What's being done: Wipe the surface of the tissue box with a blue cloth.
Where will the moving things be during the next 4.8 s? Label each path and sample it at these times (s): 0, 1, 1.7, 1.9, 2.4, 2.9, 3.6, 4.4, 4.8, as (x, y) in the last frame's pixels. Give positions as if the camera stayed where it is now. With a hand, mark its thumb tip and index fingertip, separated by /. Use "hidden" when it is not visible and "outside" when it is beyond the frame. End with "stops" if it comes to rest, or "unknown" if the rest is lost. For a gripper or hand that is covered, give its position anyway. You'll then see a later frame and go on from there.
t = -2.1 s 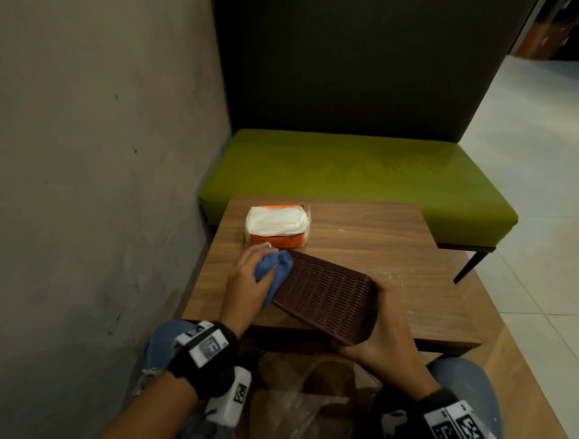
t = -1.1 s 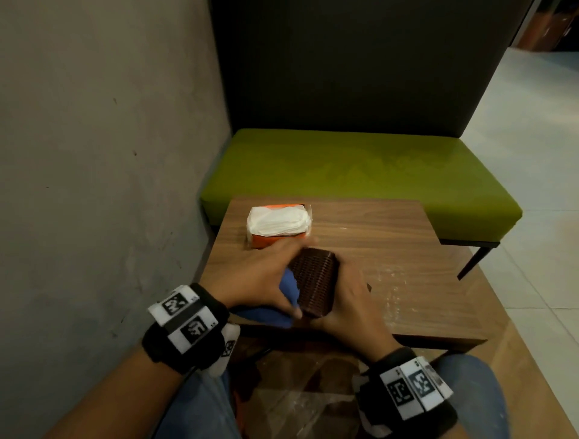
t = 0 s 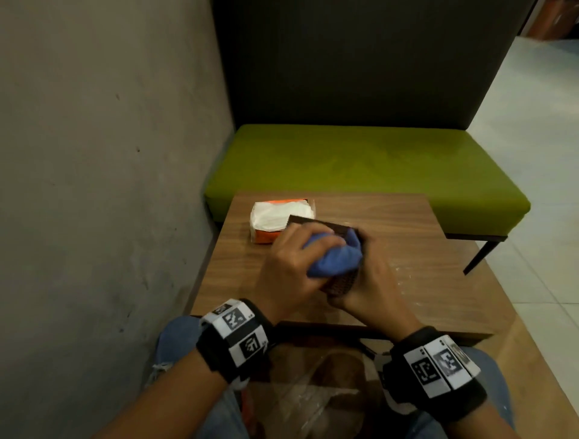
dark brown woven tissue box: (324, 252) (317, 240) (330, 258) (337, 252) (325, 266) (328, 256) (322, 265) (329, 261) (301, 241)
blue cloth: (334, 255) (349, 253) (271, 269) (266, 322) (270, 305) (271, 240) (311, 228) (325, 224) (354, 261)
left hand: (332, 257)/(337, 238) (345, 263)/(352, 233) (283, 240)/(289, 236) (297, 313)/(285, 233) (303, 303)/(308, 224) (280, 207)/(276, 203) (316, 238)/(321, 215) (331, 239)/(334, 212) (350, 275)/(361, 250)
right hand: (324, 284)/(346, 227) (329, 281)/(346, 242) (326, 301)/(363, 241) (338, 294)/(367, 228) (321, 313)/(365, 219) (325, 290)/(360, 230) (314, 292)/(344, 237) (317, 289)/(349, 231) (321, 294)/(344, 240)

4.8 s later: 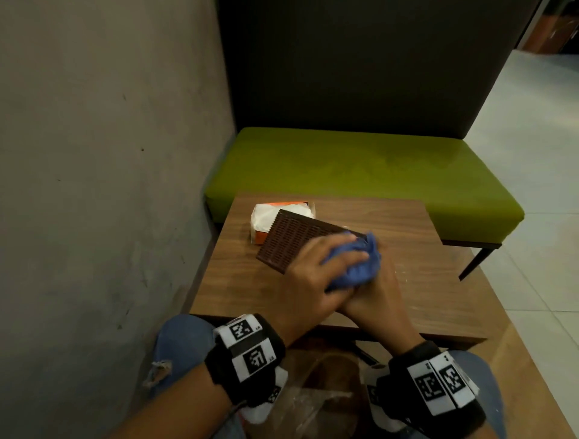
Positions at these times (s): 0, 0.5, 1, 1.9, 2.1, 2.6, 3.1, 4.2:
dark brown woven tissue box: (303, 243) (330, 269) (328, 270) (315, 266) (318, 270) (324, 274) (323, 253) (338, 279)
blue cloth: (355, 262) (312, 247) (315, 233) (262, 286) (271, 288) (313, 232) (340, 297) (313, 252)
left hand: (350, 276)/(362, 252) (311, 260)/(319, 234) (317, 243)/(320, 219) (285, 290)/(310, 217) (304, 297)/(314, 228) (319, 244)/(323, 222) (330, 299)/(341, 273) (317, 241)/(323, 219)
right hand: (321, 294)/(344, 243) (322, 298)/(353, 240) (316, 301)/(349, 243) (307, 305)/(351, 216) (307, 300)/(340, 239) (308, 297)/(334, 249) (323, 309)/(347, 246) (325, 299)/(353, 254)

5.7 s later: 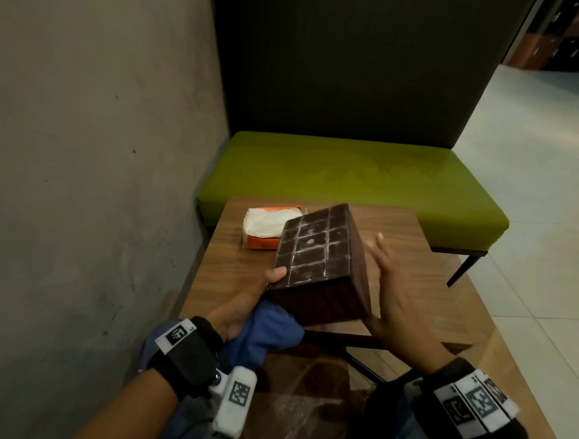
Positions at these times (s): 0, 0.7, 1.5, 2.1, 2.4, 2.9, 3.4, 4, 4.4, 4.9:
dark brown woven tissue box: (320, 262) (344, 264) (338, 259) (334, 250) (331, 252) (337, 254) (342, 257) (339, 255) (334, 262) (336, 265)
blue cloth: (264, 331) (271, 288) (301, 285) (320, 290) (318, 292) (319, 296) (307, 307) (321, 284) (309, 291) (306, 303)
left hand: (288, 268)/(290, 268) (276, 267)/(258, 238) (311, 291)/(318, 274) (332, 289)/(339, 276) (330, 288)/(333, 269) (327, 299)/(336, 284) (318, 309)/(326, 299) (332, 282)/(336, 268) (320, 288)/(328, 278) (315, 306)/(323, 294)
right hand: (345, 303)/(361, 243) (353, 289)/(375, 279) (342, 279)/(377, 278) (341, 274)/(372, 274) (345, 283)/(370, 275) (351, 281)/(375, 279) (351, 274)/(385, 277) (341, 275)/(366, 280) (353, 281)/(371, 281) (363, 282)/(375, 276)

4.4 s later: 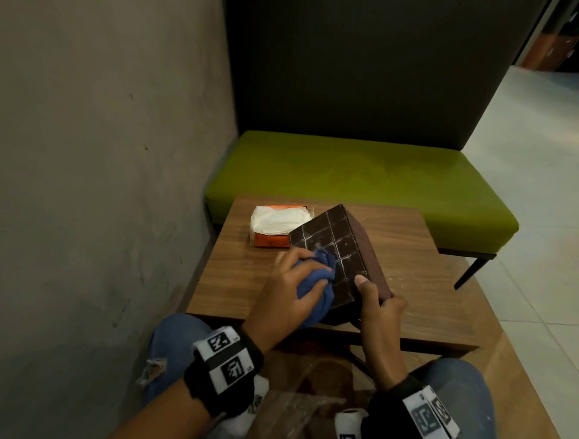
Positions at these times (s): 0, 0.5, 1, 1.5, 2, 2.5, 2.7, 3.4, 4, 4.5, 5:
dark brown woven tissue box: (340, 259) (342, 261) (337, 274) (324, 268) (342, 266) (349, 269) (351, 264) (353, 263) (356, 272) (360, 264) (356, 268)
blue cloth: (316, 286) (313, 298) (267, 300) (272, 322) (271, 322) (310, 281) (317, 285) (308, 266) (312, 306) (304, 295) (309, 299)
left hand: (326, 284)/(334, 274) (321, 301)/(330, 289) (282, 281)/(284, 288) (294, 270)/(296, 267) (291, 274)/(285, 268) (315, 288)/(325, 266) (324, 294)/(333, 275) (315, 260)/(324, 253) (319, 304)/(331, 294) (309, 293)/(320, 282) (314, 293)/(324, 285)
right hand: (359, 277)/(377, 279) (369, 278)/(381, 274) (384, 281)/(382, 274) (379, 268)/(377, 250) (367, 283)/(369, 276) (359, 283)/(379, 277) (366, 283)/(387, 271) (363, 287)/(392, 264) (368, 291)/(395, 274) (378, 286)/(397, 274) (368, 286)/(398, 272)

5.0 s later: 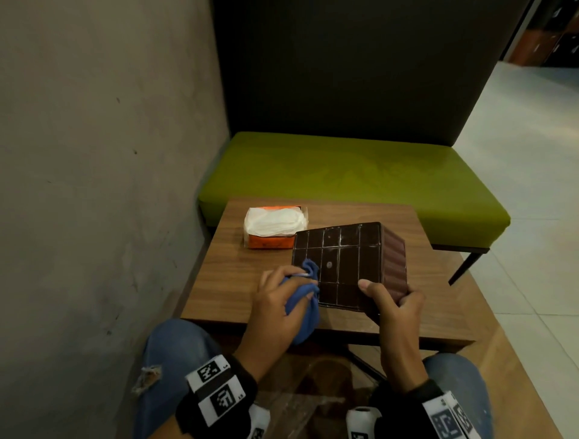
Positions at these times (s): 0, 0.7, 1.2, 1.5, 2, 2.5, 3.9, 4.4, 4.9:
dark brown woven tissue box: (349, 268) (352, 268) (352, 272) (354, 267) (349, 272) (335, 281) (349, 248) (334, 281) (344, 277)
blue cloth: (303, 300) (296, 297) (305, 303) (332, 300) (296, 292) (272, 348) (342, 293) (289, 261) (312, 271)
left hand: (309, 295)/(318, 286) (304, 287)/(312, 279) (310, 291)/(318, 286) (339, 302)/(352, 286) (298, 294)/(308, 279) (308, 296)/(311, 293) (342, 318)/(355, 286) (299, 265)/(304, 247) (317, 283)/(328, 268)
right hand: (362, 286)/(392, 270) (364, 291)/(396, 271) (362, 293)/(395, 278) (362, 290)/(391, 277) (367, 286)/(388, 275) (382, 281)/(374, 253) (356, 277)/(361, 277) (342, 295)/(359, 281) (355, 293)/(369, 278)

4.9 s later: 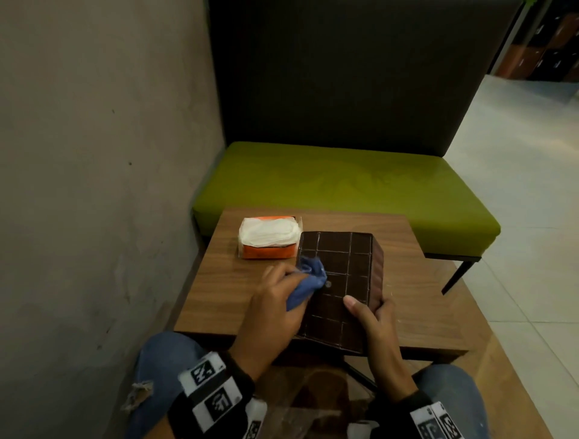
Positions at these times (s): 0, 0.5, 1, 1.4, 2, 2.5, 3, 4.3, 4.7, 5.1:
dark brown woven tissue box: (338, 288) (334, 297) (331, 280) (330, 283) (331, 281) (328, 292) (325, 291) (327, 291) (344, 276) (330, 315)
blue cloth: (307, 282) (297, 303) (294, 263) (291, 267) (308, 279) (287, 281) (283, 275) (285, 251) (321, 315) (285, 301)
left hand: (312, 294)/(322, 280) (302, 308)/(314, 297) (298, 271)/(301, 260) (292, 276)/(297, 264) (313, 288)/(320, 272) (287, 293)/(297, 279) (291, 285)/(297, 271) (294, 246)/(284, 224) (338, 338)/(348, 307) (293, 280)/(297, 271)
right hand: (348, 305)/(363, 289) (339, 310)/(359, 296) (334, 297)/(355, 288) (332, 300)/(351, 288) (331, 303)/(354, 284) (326, 309)/(355, 292) (320, 309)/(352, 289) (341, 308)/(353, 291) (347, 289)/(342, 297) (347, 323)/(342, 317)

